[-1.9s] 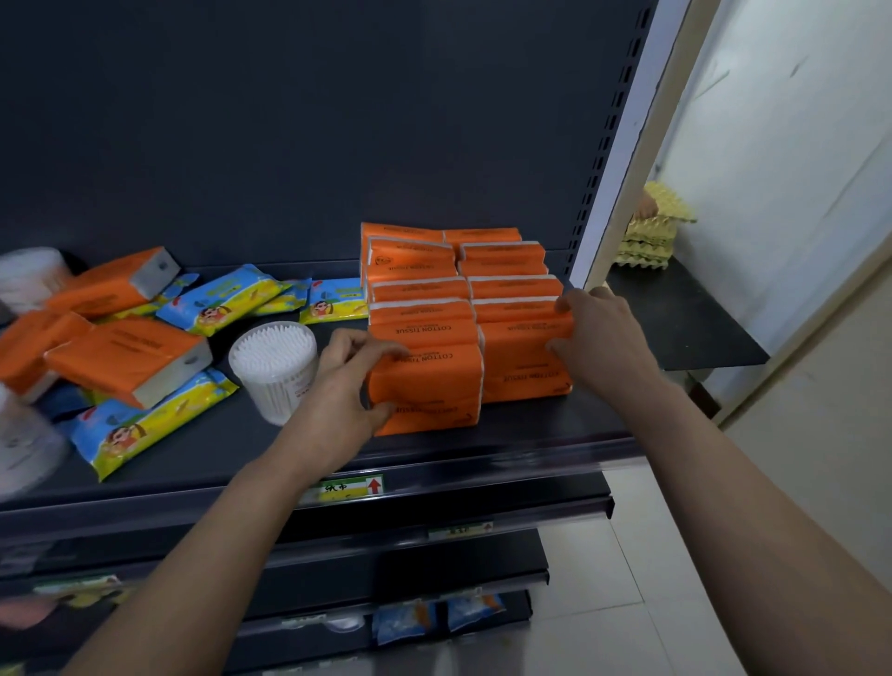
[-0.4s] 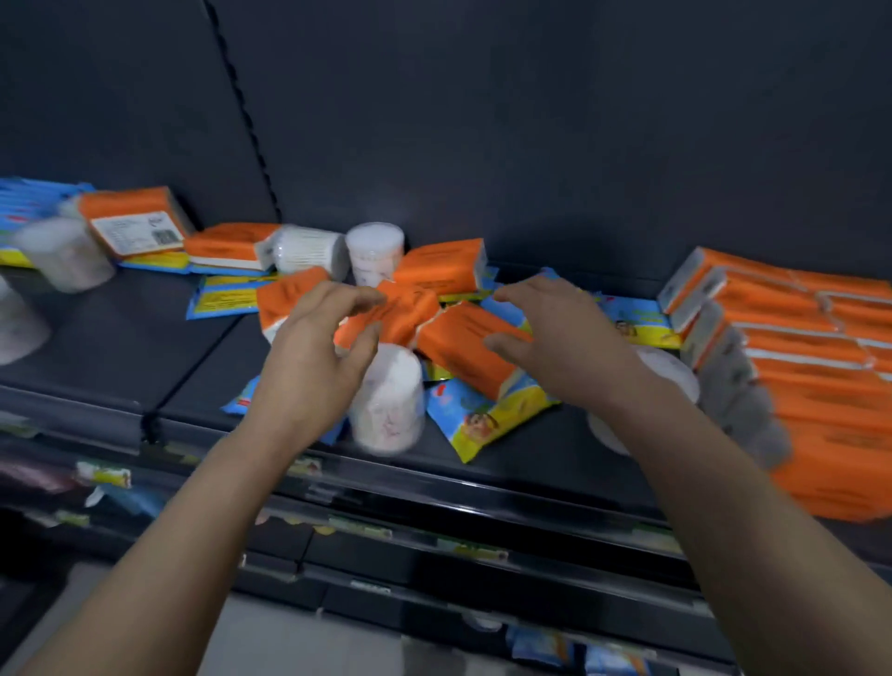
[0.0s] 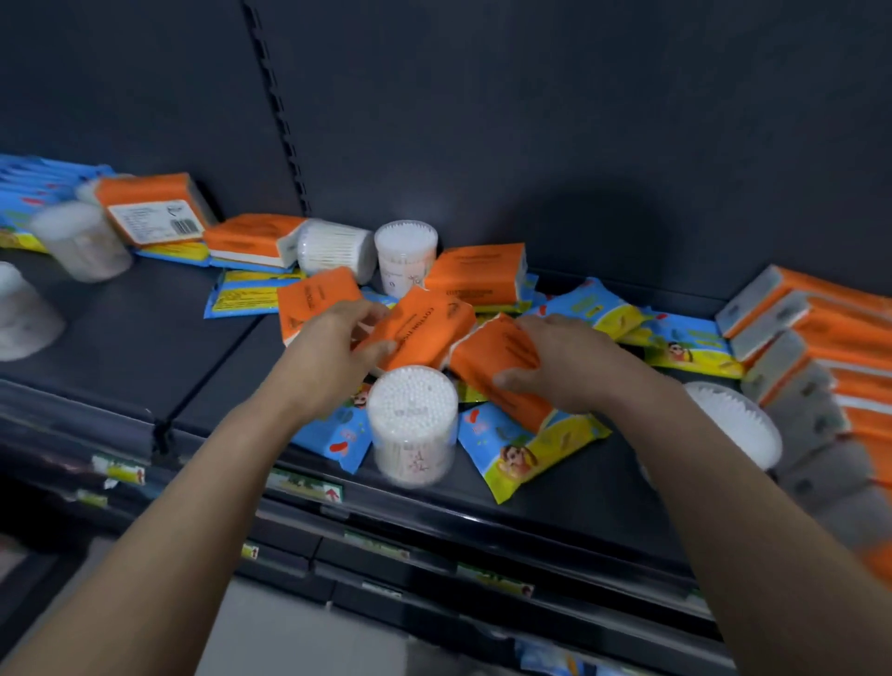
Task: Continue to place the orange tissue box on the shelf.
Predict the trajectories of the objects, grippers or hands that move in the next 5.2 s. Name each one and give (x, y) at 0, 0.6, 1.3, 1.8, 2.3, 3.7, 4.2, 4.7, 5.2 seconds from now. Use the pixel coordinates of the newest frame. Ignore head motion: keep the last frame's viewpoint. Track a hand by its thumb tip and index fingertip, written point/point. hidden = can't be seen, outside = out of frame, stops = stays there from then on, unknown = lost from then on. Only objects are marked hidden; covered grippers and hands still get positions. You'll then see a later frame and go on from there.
orange tissue pack: (422, 329) (427, 329) (466, 242) (864, 439) outside outside (661, 479) (605, 397) (656, 362)
orange tissue pack: (502, 365) (510, 373) (591, 320) outside outside outside outside stops
round tub of cotton swabs: (728, 429) (728, 429) (728, 429) (728, 429) (728, 429) (728, 429) (728, 429) (699, 439) (772, 380)
left hand: (395, 338)/(393, 311) (422, 343)/(399, 302) (459, 239)/(456, 194) (848, 425)/outside outside outside (638, 479)/(683, 429) (598, 395)/(612, 337) (649, 357)/(662, 312)
right hand: (488, 378)/(512, 322) (482, 382)/(511, 334) (569, 307)/(613, 253) outside outside outside (746, 468)/(751, 382) (691, 460)/(696, 346) (771, 396)/(777, 285)

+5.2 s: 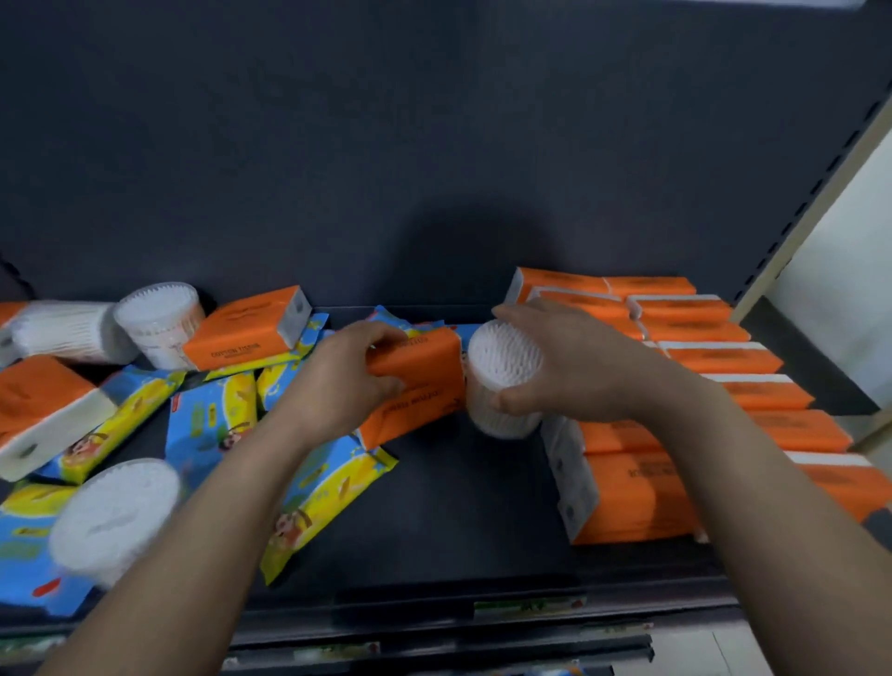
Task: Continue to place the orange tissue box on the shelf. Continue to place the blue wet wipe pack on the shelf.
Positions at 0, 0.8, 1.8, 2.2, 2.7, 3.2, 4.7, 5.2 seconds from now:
orange tissue pack: (415, 383) (149, 334) outside outside outside (400, 440) (461, 444) (461, 444)
round tub of cotton swabs: (503, 378) (274, 356) outside outside outside stops
blue wet wipe pack: (397, 322) (397, 322) (397, 322) (397, 322) (397, 322) (397, 322) (287, 338) (202, 302)
blue wet wipe pack: (430, 350) (430, 350) (430, 350) (430, 350) hidden hidden (393, 356) (345, 254)
left hand: (403, 380)/(409, 334) (128, 340)/(109, 285) outside outside outside (371, 428)/(394, 373) (284, 346)/(262, 336) (195, 326)/(172, 311)
right hand: (487, 398)/(483, 293) (227, 384)/(242, 288) outside outside (25, 383)/(51, 329) (454, 364)/(457, 326) (400, 372)/(407, 332) (353, 259)/(348, 231)

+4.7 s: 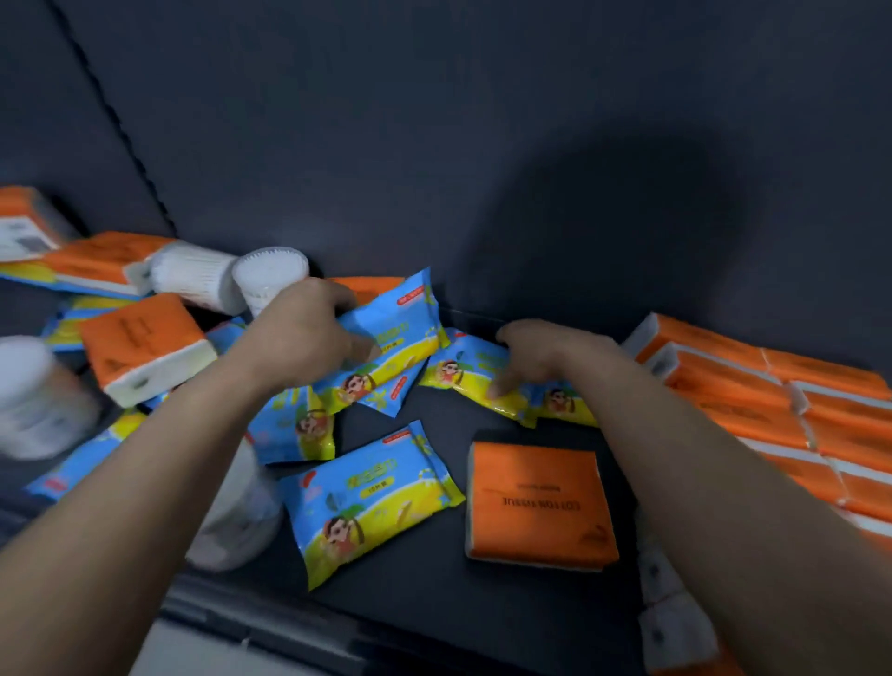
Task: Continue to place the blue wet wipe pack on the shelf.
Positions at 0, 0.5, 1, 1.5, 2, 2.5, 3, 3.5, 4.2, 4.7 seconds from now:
blue wet wipe pack: (383, 339) (313, 295) outside outside outside outside outside outside outside outside
blue wet wipe pack: (481, 374) (460, 269) outside outside outside outside outside outside outside outside
left hand: (379, 348)/(359, 331) (301, 322)/(283, 300) outside outside outside outside outside outside outside outside
right hand: (486, 396)/(501, 350) (472, 273)/(474, 240) outside outside outside outside outside outside outside outside

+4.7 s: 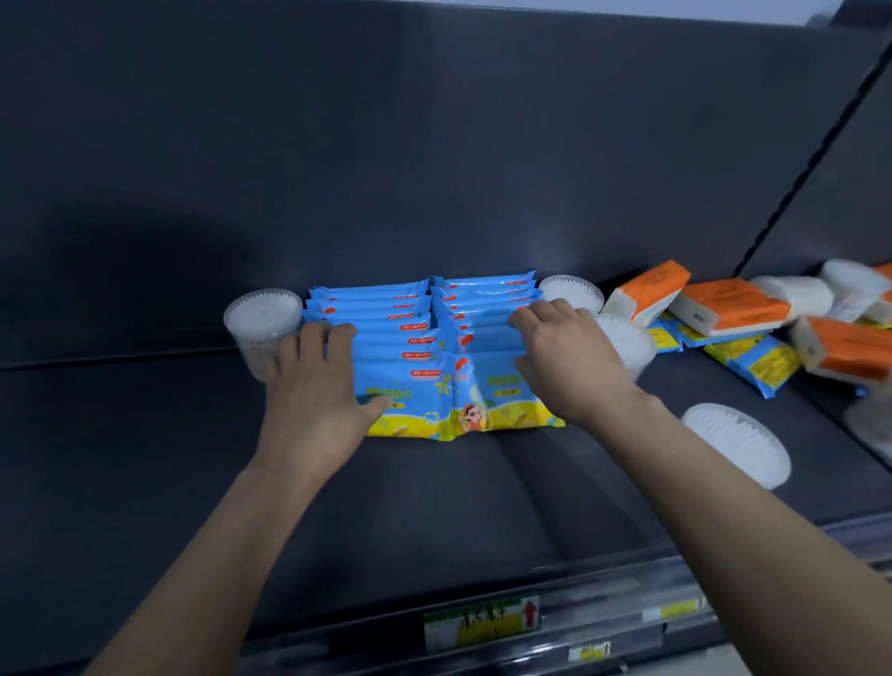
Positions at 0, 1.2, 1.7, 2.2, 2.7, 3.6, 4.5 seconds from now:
blue wet wipe pack: (502, 393) (711, 417) hidden hidden hidden hidden hidden
left hand: (380, 403)/(347, 338) outside outside outside outside outside outside
right hand: (523, 343)/(513, 317) outside outside outside outside outside outside

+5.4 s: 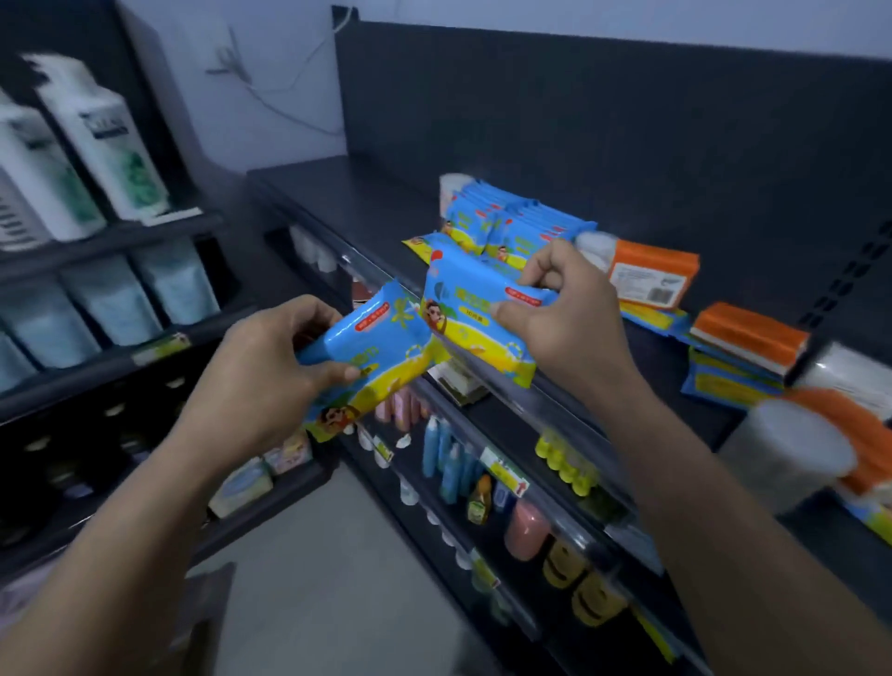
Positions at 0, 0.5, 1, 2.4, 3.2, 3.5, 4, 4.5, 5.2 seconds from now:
blue wet wipe pack: (425, 248) (425, 248) hidden hidden (475, 212) (474, 212) (474, 212) (474, 212) hidden
blue wet wipe pack: hidden hidden hidden (420, 155) (437, 151) (426, 136) stops
blue wet wipe pack: (485, 309) (469, 224) (460, 235) (449, 234) (449, 234) (461, 245) (477, 235) (500, 246) (517, 267)
blue wet wipe pack: (369, 357) (385, 252) (400, 222) (442, 237) (467, 241) (468, 242) (468, 241) (473, 244) (479, 254)
left hand: (361, 372)/(349, 343) (370, 259)/(368, 238) (389, 223)/(396, 208) (438, 234)/(455, 213) (458, 226)/(479, 206) (455, 229)/(474, 205) (452, 231)/(467, 206) (452, 233)/(468, 204) (466, 199)/(478, 190)
right hand: (494, 309)/(530, 292) (487, 223)/(496, 204) (472, 231)/(483, 217) (483, 282)/(517, 258) (532, 242)/(541, 228) (473, 276)/(500, 269) (500, 255)/(505, 241) (518, 252)/(530, 231) (513, 223)/(533, 212)

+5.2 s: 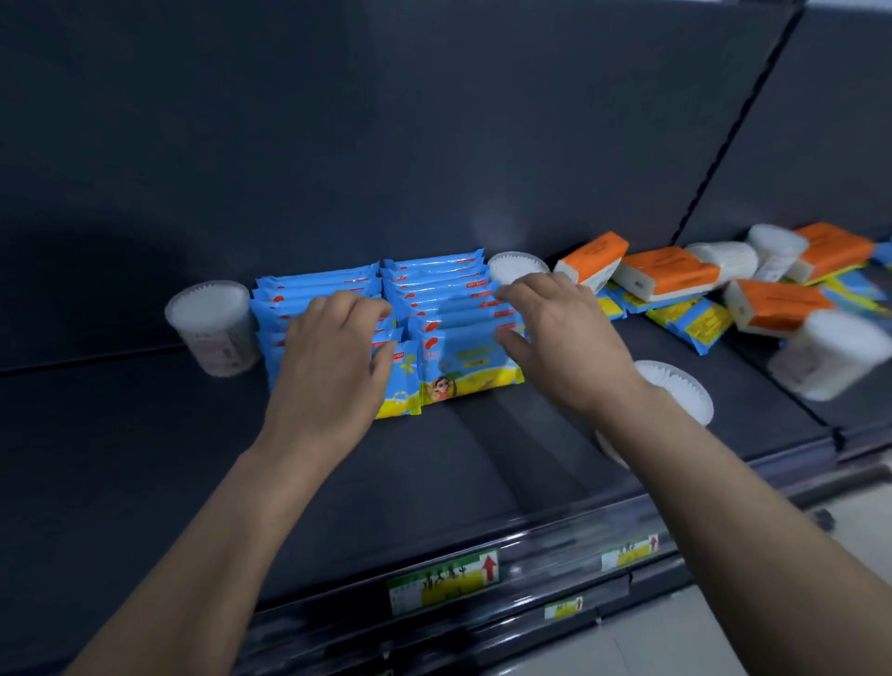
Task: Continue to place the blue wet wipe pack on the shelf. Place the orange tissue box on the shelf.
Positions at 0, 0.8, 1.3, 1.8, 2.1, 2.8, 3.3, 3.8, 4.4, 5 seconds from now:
orange tissue pack: (666, 273) (666, 273) (666, 273) (666, 273) (662, 274) (652, 288) (749, 240) outside outside outside
orange tissue pack: (776, 307) (776, 307) (776, 307) (776, 307) (769, 316) (789, 288) (886, 237) outside outside outside
left hand: (385, 343)/(382, 314) outside (840, 314)/(842, 298) (752, 267)/(746, 253) (688, 269)/(666, 249) (693, 296)/(636, 258) (791, 239)/(770, 197) outside outside outside
right hand: (503, 328)/(499, 293) outside outside (815, 284)/(799, 249) (785, 308)/(747, 274) (810, 277)/(791, 244) outside outside outside outside

